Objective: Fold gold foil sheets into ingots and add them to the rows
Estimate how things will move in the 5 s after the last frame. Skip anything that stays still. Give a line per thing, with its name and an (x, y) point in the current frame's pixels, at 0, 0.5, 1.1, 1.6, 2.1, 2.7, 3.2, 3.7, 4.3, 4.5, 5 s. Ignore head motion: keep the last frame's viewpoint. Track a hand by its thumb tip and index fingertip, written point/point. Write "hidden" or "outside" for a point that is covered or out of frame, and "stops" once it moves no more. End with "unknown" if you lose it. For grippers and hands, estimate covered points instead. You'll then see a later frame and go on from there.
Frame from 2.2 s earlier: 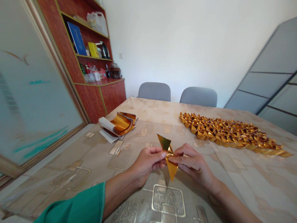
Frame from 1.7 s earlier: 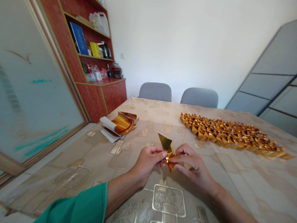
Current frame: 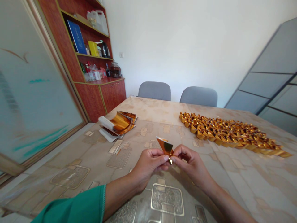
gold foil ingot: (167, 150) (164, 148) (166, 148) (166, 149) (164, 147) (171, 150) (172, 153) (172, 160) (167, 160) stops
left hand: (172, 157)/(169, 159) (170, 153)/(165, 153) (171, 154)/(168, 154) (171, 154)/(168, 156) (167, 151)/(164, 154) (166, 150)/(165, 147) (167, 153)/(170, 156) (173, 156)/(168, 157) (166, 154)/(161, 153) (165, 154)/(164, 152) (167, 153)/(161, 153)
right hand: (170, 156)/(174, 161) (172, 156)/(174, 158) (174, 154)/(176, 152) (171, 155)/(176, 164) (173, 153)/(175, 163) (173, 155)/(175, 161) (180, 146)/(177, 161) (172, 154)/(175, 159) (173, 166)/(163, 158) (171, 170)/(164, 153) (171, 170)/(164, 164)

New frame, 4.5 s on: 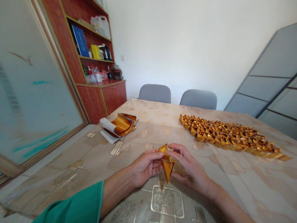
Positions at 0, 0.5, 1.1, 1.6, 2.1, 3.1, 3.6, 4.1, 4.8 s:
gold foil ingot: (167, 162) (167, 161) (168, 153) (167, 154) (169, 153) (167, 153) (166, 152) (166, 152) (169, 152)
left hand: (165, 156)/(165, 154) (167, 155)/(161, 155) (171, 155)/(163, 157) (172, 156)/(163, 158) (170, 154)/(167, 156) (169, 155)/(164, 154) (168, 153)/(166, 154) (166, 153)/(163, 153) (169, 155)/(167, 156)
right hand: (171, 172)/(164, 155) (171, 172)/(164, 166) (171, 158)/(174, 164) (168, 161)/(168, 169) (173, 156)/(177, 164) (170, 157)/(174, 160) (170, 157)/(171, 162) (174, 153)/(171, 158) (170, 158)/(173, 163)

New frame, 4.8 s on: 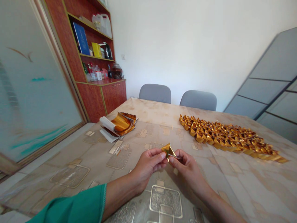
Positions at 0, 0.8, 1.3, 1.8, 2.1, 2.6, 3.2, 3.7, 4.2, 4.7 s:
gold foil ingot: (168, 152) (170, 151) (171, 156) (174, 165) (176, 171) (176, 176) (174, 165) (169, 165) (165, 167) (166, 164)
right hand: (169, 158)/(172, 164) (171, 156)/(175, 163) (175, 156)/(172, 162) (175, 159)/(169, 168) (178, 163)/(175, 170) (180, 170)/(173, 172) (179, 164)/(172, 166) (174, 164)/(172, 166) (171, 167)/(168, 169) (173, 168)/(169, 165)

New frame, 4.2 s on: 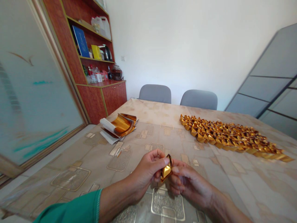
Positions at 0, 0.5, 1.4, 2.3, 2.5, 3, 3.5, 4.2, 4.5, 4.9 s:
gold foil ingot: (166, 168) (167, 165) (170, 167) (166, 168) (166, 168) (166, 165) (168, 163) (168, 163) (167, 155) (170, 159)
left hand: (170, 160)/(164, 162) (169, 158)/(168, 159) (171, 162)/(171, 154) (170, 161)/(169, 160) (170, 159)/(169, 160) (173, 163)/(169, 159) (170, 161)/(168, 158) (169, 163)/(168, 159) (166, 157)/(163, 152) (168, 160)/(163, 153)
right hand: (172, 169)/(169, 170) (174, 169)/(170, 167) (175, 165)/(173, 167) (173, 166)/(172, 173) (174, 166)/(170, 171) (173, 164)/(172, 171) (174, 161)/(171, 167) (173, 160)/(171, 166) (181, 158)/(172, 151) (168, 171)/(166, 157)

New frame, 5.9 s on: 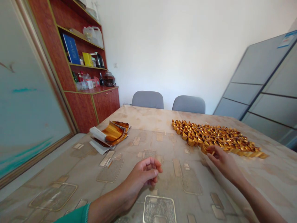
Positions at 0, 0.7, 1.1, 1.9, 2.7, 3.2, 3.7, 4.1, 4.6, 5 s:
gold foil ingot: (207, 149) (189, 145) (187, 142) hidden hidden hidden hidden hidden hidden hidden
gold foil sheet: (112, 131) (112, 131) (112, 131) (112, 131) (109, 132) (110, 132) (109, 132) (109, 132) (105, 126) (159, 148)
left hand: (160, 174)/(160, 167) (161, 174)/(160, 171) (161, 176)/(162, 172) (116, 137)/(126, 130) (100, 136)/(104, 136) (100, 134)/(102, 135) (108, 138)/(109, 138) (106, 137)/(110, 137) (110, 128)/(111, 128) (142, 157)/(147, 156)
right hand: (207, 153)/(208, 152) (188, 149)/(188, 148) (187, 142)/(188, 144) (175, 149)/(172, 150) (172, 153)/(169, 154) (172, 153)/(169, 154) (172, 153)/(168, 154) (171, 154)/(168, 155) (169, 151)/(167, 150) (169, 150)/(167, 140)

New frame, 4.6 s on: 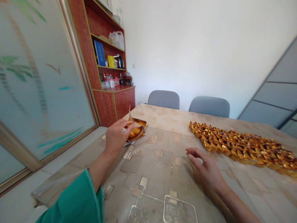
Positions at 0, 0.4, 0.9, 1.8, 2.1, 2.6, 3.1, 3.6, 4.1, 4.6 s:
gold foil sheet: (129, 121) (180, 149) (177, 167) (182, 174) (178, 171) (178, 171) (177, 171) (177, 171) (179, 168) (179, 171)
left hand: (132, 124)/(133, 124) (163, 155)/(168, 155) (172, 175)/(175, 163) (169, 179)/(178, 171) (179, 202)/(184, 181) (174, 195)/(182, 182) (175, 197)/(181, 185) (175, 197)/(181, 186) (175, 198)/(182, 185) (178, 221)/(181, 183)
right hand: (190, 154)/(186, 152) (190, 153)/(187, 141) (191, 177)/(183, 176) (188, 173)/(189, 181) (186, 172)/(186, 179) (186, 168)/(188, 176) (185, 167)/(188, 174) (184, 166)/(189, 174) (183, 191)/(177, 180) (197, 208)/(191, 179)

